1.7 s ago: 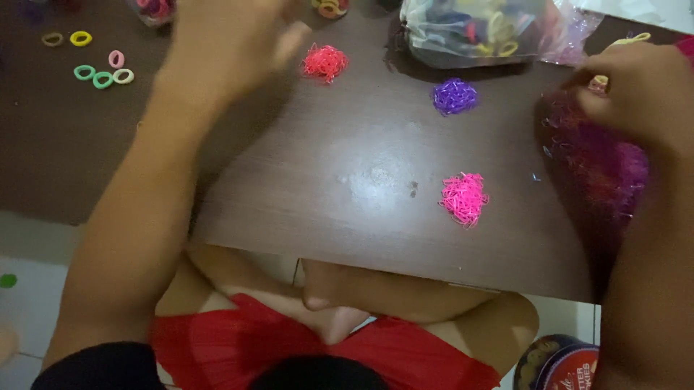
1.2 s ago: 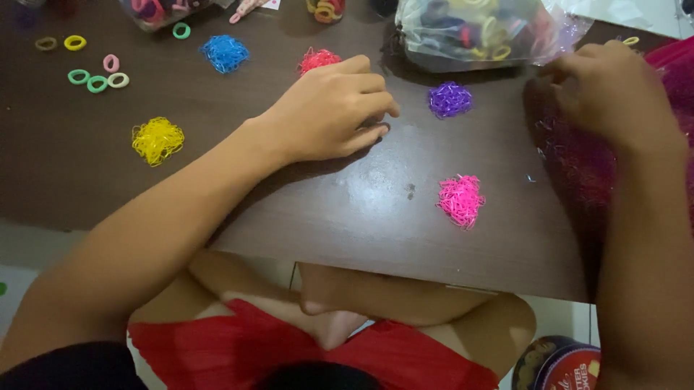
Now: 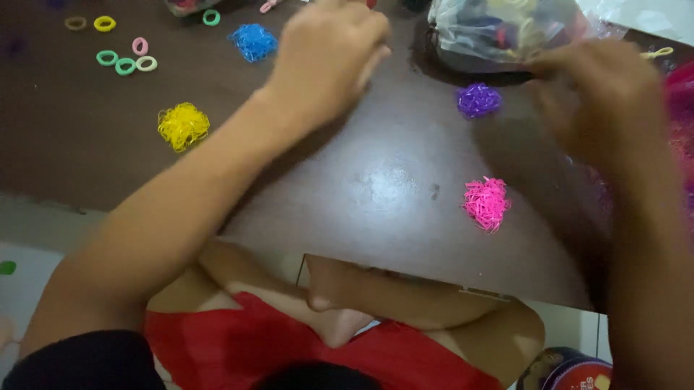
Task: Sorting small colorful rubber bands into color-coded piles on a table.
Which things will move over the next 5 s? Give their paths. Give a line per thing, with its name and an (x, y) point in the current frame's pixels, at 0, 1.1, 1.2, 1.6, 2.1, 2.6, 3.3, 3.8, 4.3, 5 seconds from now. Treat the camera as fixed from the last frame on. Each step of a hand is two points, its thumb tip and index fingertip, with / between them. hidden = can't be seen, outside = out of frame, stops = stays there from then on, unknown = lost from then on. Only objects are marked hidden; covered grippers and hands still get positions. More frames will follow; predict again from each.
left hand: (384, 47)/(379, 38) (408, 91)/(416, 72) (411, 120)/(419, 102) (408, 138)/(407, 124) (407, 138)/(405, 124) (408, 138)/(407, 124) stops
right hand: (543, 81)/(543, 64) (619, 100)/(605, 94) (617, 103)/(607, 97) (609, 98)/(603, 94) (608, 110)/(608, 98) (608, 102)/(609, 95) (566, 103)/(557, 89) (541, 107)/(544, 94) (599, 63)/(603, 57) (601, 108)/(597, 95)

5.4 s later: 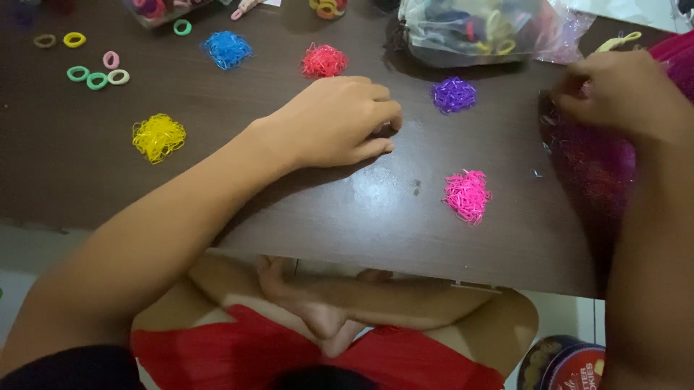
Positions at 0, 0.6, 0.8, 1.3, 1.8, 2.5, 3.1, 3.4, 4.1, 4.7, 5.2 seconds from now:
small yellow rubber band: hidden hidden hidden hidden hidden hidden hidden hidden (540, 106) (450, 131) (448, 133)
left hand: (386, 143)/(384, 127) (386, 143)/(385, 126) (385, 144)/(387, 126) (387, 145)/(386, 129) (386, 145)/(387, 127) (388, 146)/(388, 127) (397, 107)/(395, 97) (394, 112)/(394, 100) (399, 128)/(401, 112) (439, 144)/(439, 127) (435, 135)/(432, 129)
right hand: (565, 102)/(573, 86) (565, 96)/(565, 87) (566, 100)/(569, 87) (530, 135)/(523, 132) (550, 83)/(544, 80) (572, 97)/(571, 94) (562, 126)/(574, 113) (557, 130)/(559, 113) (555, 117)/(554, 110) (468, 143)/(458, 130) (472, 139)/(465, 127)

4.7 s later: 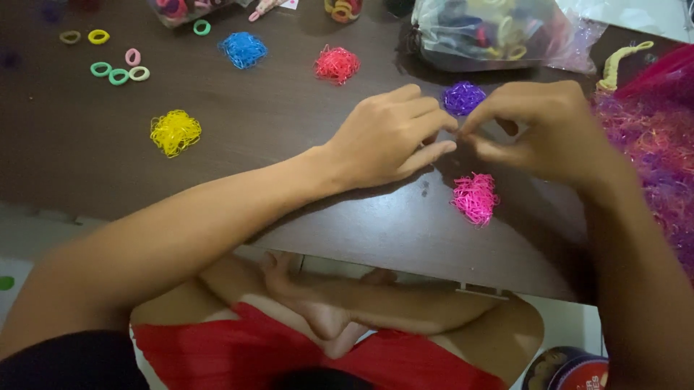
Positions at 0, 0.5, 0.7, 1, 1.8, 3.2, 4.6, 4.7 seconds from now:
small yellow rubber band: (458, 132) (456, 134) (449, 122) (369, 124) (201, 129) hidden hidden hidden
left hand: (448, 144)/(448, 127) (444, 135)/(441, 129) (441, 120)/(435, 116) unknown
right hand: (476, 144)/(467, 131) (480, 140)/(473, 128) (504, 119)/(498, 110) (554, 111)/(553, 95) (555, 120)/(545, 101) (561, 105)/(550, 96) (510, 70)/(510, 62) (506, 75)/(506, 67)

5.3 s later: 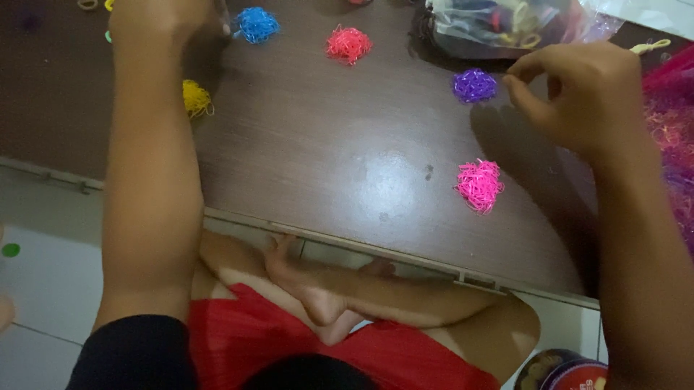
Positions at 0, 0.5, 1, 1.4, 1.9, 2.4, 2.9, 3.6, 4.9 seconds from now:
left hand: (274, 59)/(274, 55) (268, 15)/(263, 6) outside (345, 29)/(330, 22) (350, 27)/(335, 25) (354, 38)/(342, 25) (354, 37)/(342, 27) (404, 74)/(404, 57) (341, 21)/(352, 5)
right hand: (519, 76)/(518, 71) (526, 79)/(522, 76) (594, 103)/(590, 97) (573, 135)/(579, 121) (590, 121)/(597, 109) (585, 113)/(587, 101) (592, 97)/(590, 88) (532, 92)/(531, 85) (505, 85)/(509, 87)

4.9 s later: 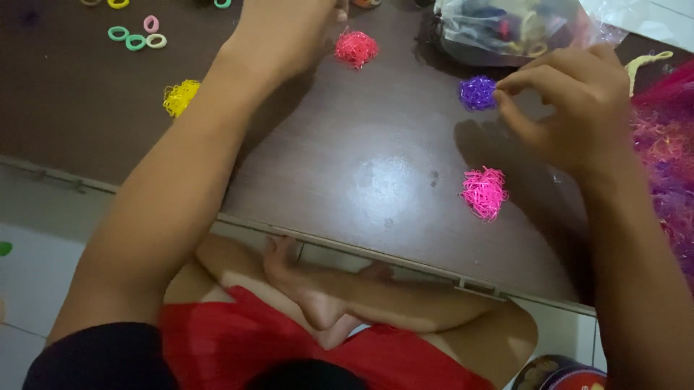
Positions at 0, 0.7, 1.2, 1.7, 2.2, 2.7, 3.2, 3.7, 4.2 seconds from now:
small pink rubber band: hidden hidden hidden hidden hidden hidden (526, 135) (495, 146) (500, 168)
left hand: (346, 16)/(358, 1) (379, 36)/(376, 30) (403, 61)/(406, 53) (405, 68)/(409, 58) (405, 72)/(410, 63) (404, 74)/(410, 66) (405, 82)/(410, 71) stops
right hand: (507, 85)/(511, 87) (598, 68)/(594, 61) (567, 138)/(571, 123) (520, 93)/(521, 78) (599, 81)/(597, 71) (581, 117)/(587, 104) (544, 140)/(545, 131) (524, 152)/(519, 134) (515, 170)/(508, 160)

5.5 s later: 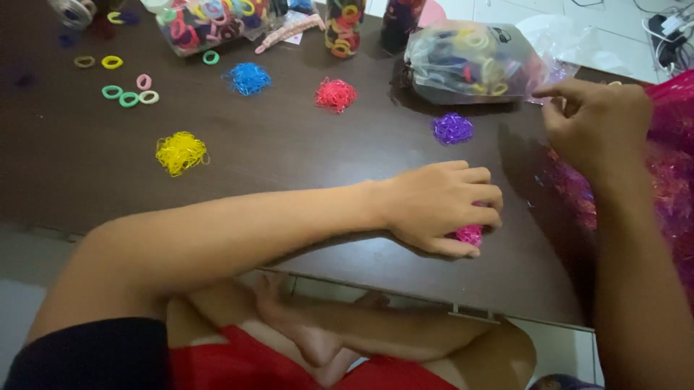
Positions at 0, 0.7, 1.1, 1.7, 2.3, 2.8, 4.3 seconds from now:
left hand: (471, 251)/(485, 227) (472, 256)/(511, 222) (482, 242)/(496, 223) (429, 378)/(427, 372) (462, 370)/(461, 365) (472, 151)/(477, 137) (136, 92)/(136, 93)
right hand: (557, 95)/(546, 88) (603, 85)/(602, 75) (600, 87)/(595, 78) (577, 132)/(571, 122) (563, 153)/(569, 147) (543, 144)/(541, 130) (481, 135)/(487, 108)

